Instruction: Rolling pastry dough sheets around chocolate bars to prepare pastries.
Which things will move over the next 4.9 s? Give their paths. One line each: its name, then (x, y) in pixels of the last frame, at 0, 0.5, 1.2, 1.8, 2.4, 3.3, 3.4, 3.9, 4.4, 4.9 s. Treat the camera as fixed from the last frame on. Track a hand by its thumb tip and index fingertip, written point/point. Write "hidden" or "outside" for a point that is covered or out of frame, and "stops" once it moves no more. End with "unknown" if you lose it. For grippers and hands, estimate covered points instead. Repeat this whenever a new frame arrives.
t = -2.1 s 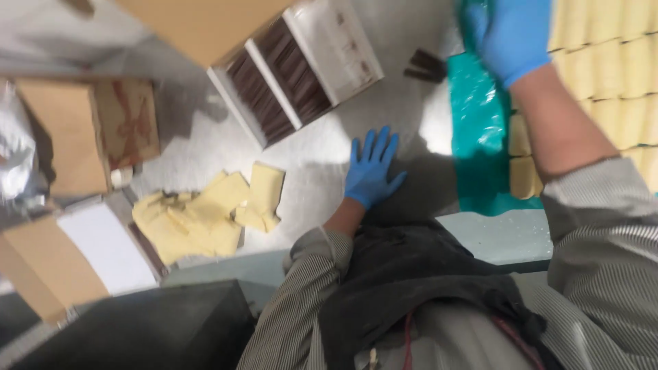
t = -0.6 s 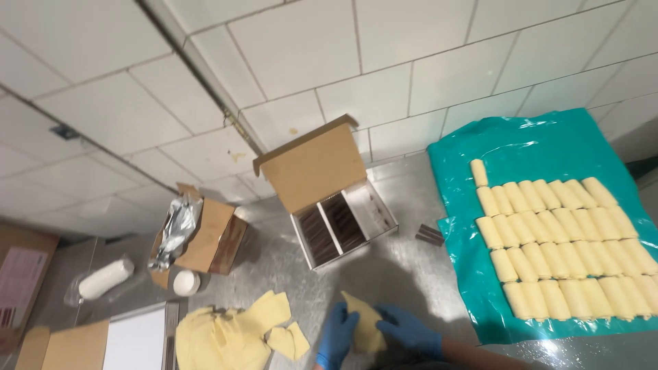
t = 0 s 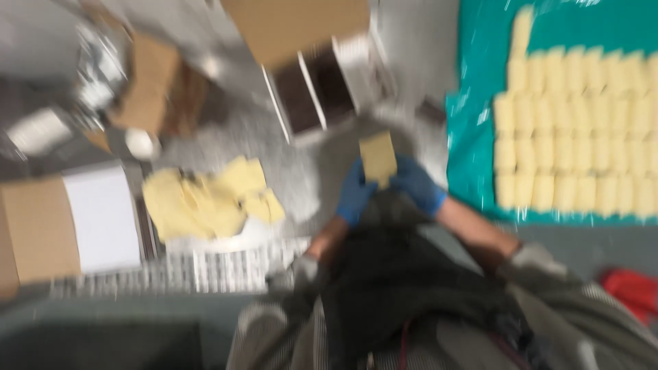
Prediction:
dark chocolate stick: (399, 60) (399, 60) (381, 174) (381, 178) (380, 181) hidden hidden hidden hidden hidden
dark chocolate stick: (397, 66) (397, 66) hidden hidden hidden hidden hidden hidden (426, 119) (383, 176)
left hand: (378, 179)/(360, 156) (389, 209)/(385, 181) (367, 187)/(366, 176) (374, 198)/(375, 185) (389, 211)/(386, 188) (375, 183)/(373, 185) (376, 180)/(374, 181) (386, 206)/(383, 181) (393, 203)/(387, 176) (376, 192)/(377, 174)
right hand: (377, 181)/(376, 158) (391, 197)/(387, 177) (395, 176)/(387, 171) (388, 192)/(386, 181) (392, 183)/(389, 179) (384, 190)/(384, 182) (381, 200)/(382, 183) (386, 199)/(385, 183) (433, 121)/(428, 113) (387, 177)/(383, 177)

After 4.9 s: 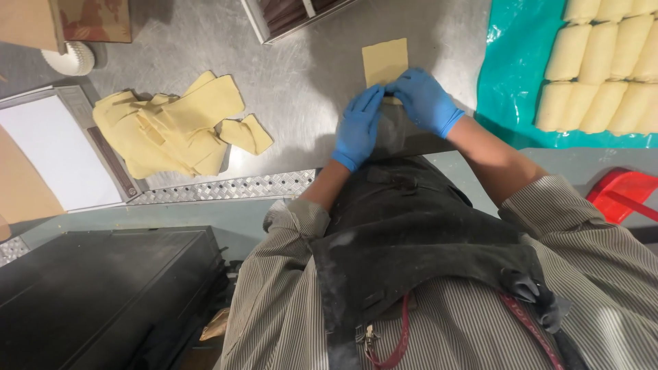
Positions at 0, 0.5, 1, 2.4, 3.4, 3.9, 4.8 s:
dark chocolate stick: outside outside outside outside outside outside (439, 78)
left hand: (378, 111)/(381, 86) (382, 101)/(386, 84) (381, 103)/(386, 86) (381, 83)/(382, 70) (356, 90)/(342, 66) (360, 86)/(346, 62) (198, 113)/(190, 94)
right hand: (393, 91)/(388, 90) (394, 103)/(392, 91) (393, 97)/(391, 92) (396, 79)/(384, 60) outside outside (442, 86)/(444, 76)

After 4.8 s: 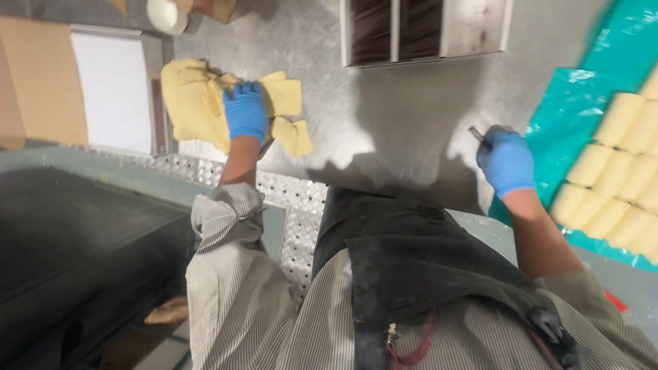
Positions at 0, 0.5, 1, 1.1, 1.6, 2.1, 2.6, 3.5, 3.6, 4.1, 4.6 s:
rectangular pastry dough sheet: (228, 95) (220, 93) (285, 114) (327, 126) (436, 115) (442, 115) (442, 113) (453, 116) (454, 117) (449, 122) (449, 122)
dark chocolate stick: (479, 137) (487, 139) (512, 135) (519, 137) (500, 132) (431, 137) (435, 139) hidden hidden hidden hidden
left hand: (257, 104)/(256, 85) (244, 88)/(247, 87) (294, 113)/(281, 103) (335, 121)/(325, 113) (420, 146)/(414, 145) (420, 136)/(421, 131) (415, 150)/(415, 138) (426, 165)/(440, 140) (425, 164)/(438, 139) (402, 143)/(403, 116) (404, 141)/(406, 117)
right hand: (483, 143)/(486, 136) (488, 153)/(487, 144) (506, 149)/(505, 148) (511, 148)/(511, 147) (497, 145)/(499, 134) (440, 143)/(436, 137) (439, 148)/(452, 126) (430, 171)/(444, 145) (432, 172)/(446, 147) (434, 13)/(430, 14) (466, 53)/(450, 40)

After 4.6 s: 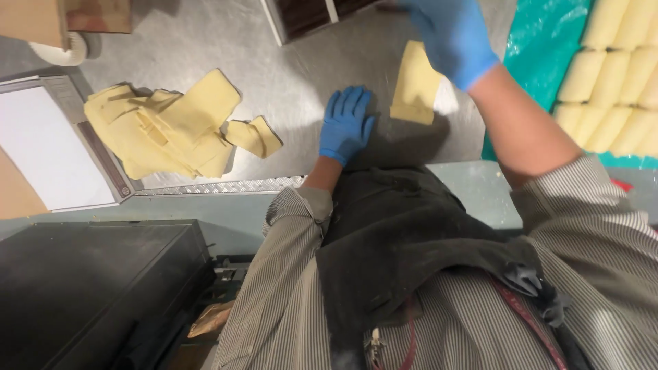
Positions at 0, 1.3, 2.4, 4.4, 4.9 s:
left hand: (374, 117)/(369, 91) (385, 119)/(408, 102) (402, 103)/(418, 84) (370, 90)/(366, 59) (367, 89)/(360, 60)
right hand: (411, 10)/outside (418, 111)/(416, 105) (421, 107)/(428, 88) unknown

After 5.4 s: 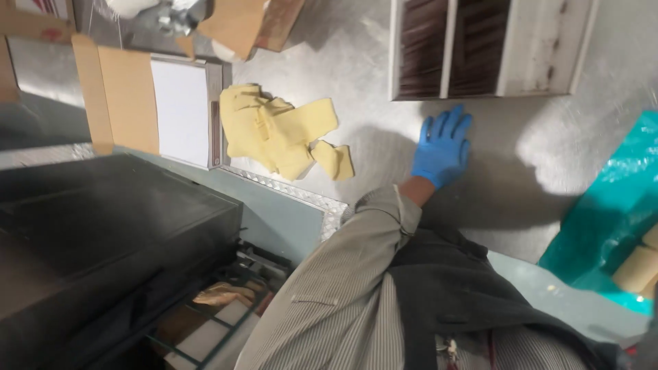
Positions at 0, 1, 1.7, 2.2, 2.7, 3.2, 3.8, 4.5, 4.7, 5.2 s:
rectangular pastry dough sheet: (308, 121) (313, 107) (462, 187) (523, 202) (514, 216) (558, 210) (529, 157) (529, 157) (529, 157) (516, 154)
notched pastry dough sheet: hidden hidden hidden (529, 197) (502, 222) (387, 135) (400, 139) stops
left hand: (467, 143)/(469, 115) (292, 102)/(294, 98) (445, 173)/(441, 164) (506, 207)/(511, 189) (490, 204)/(494, 197) (363, 122)/(350, 101) (437, 40)/(452, 23) (485, 173)/(488, 167) (484, 176)/(485, 173) (468, 185)/(474, 181)
right hand: (616, 119)/(629, 84) (472, 156)/(494, 131) (471, 205)/(505, 170) (498, 225)/(532, 192) (514, 221)/(508, 227) (539, 227)/(552, 214) (525, 236)/(506, 230) (509, 180)/(513, 174) (512, 182)/(513, 174) (505, 194)/(508, 186)

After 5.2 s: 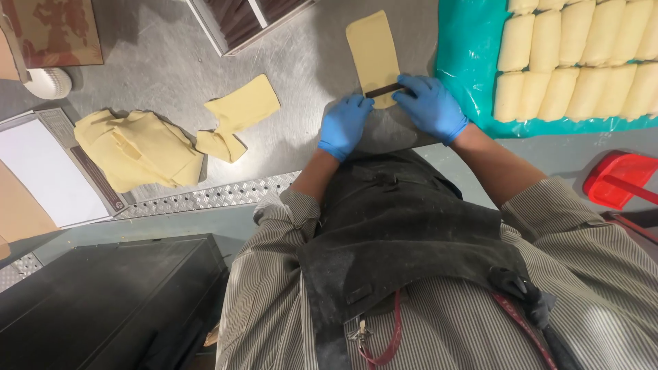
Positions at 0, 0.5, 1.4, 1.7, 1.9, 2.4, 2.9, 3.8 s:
rectangular pastry dough sheet: (373, 59) (378, 53) (388, 74) (388, 74) (388, 74) (387, 57) (383, 62) (377, 60)
dark chocolate stick: hidden hidden hidden hidden (377, 25) (389, 86) (393, 89) hidden
left hand: (364, 109)/(367, 101) (393, 124)/(387, 89) (350, 130)/(339, 105) (350, 125)/(340, 103) (347, 126)/(337, 102) (377, 97)/(377, 74) (386, 102)/(389, 85) (371, 95)/(380, 74)
right hand: (400, 99)/(401, 89) (404, 76)/(404, 71) outside outside (395, 23)/(379, 8) (398, 86)/(396, 82) (396, 100)/(394, 85) (395, 90)/(388, 70)

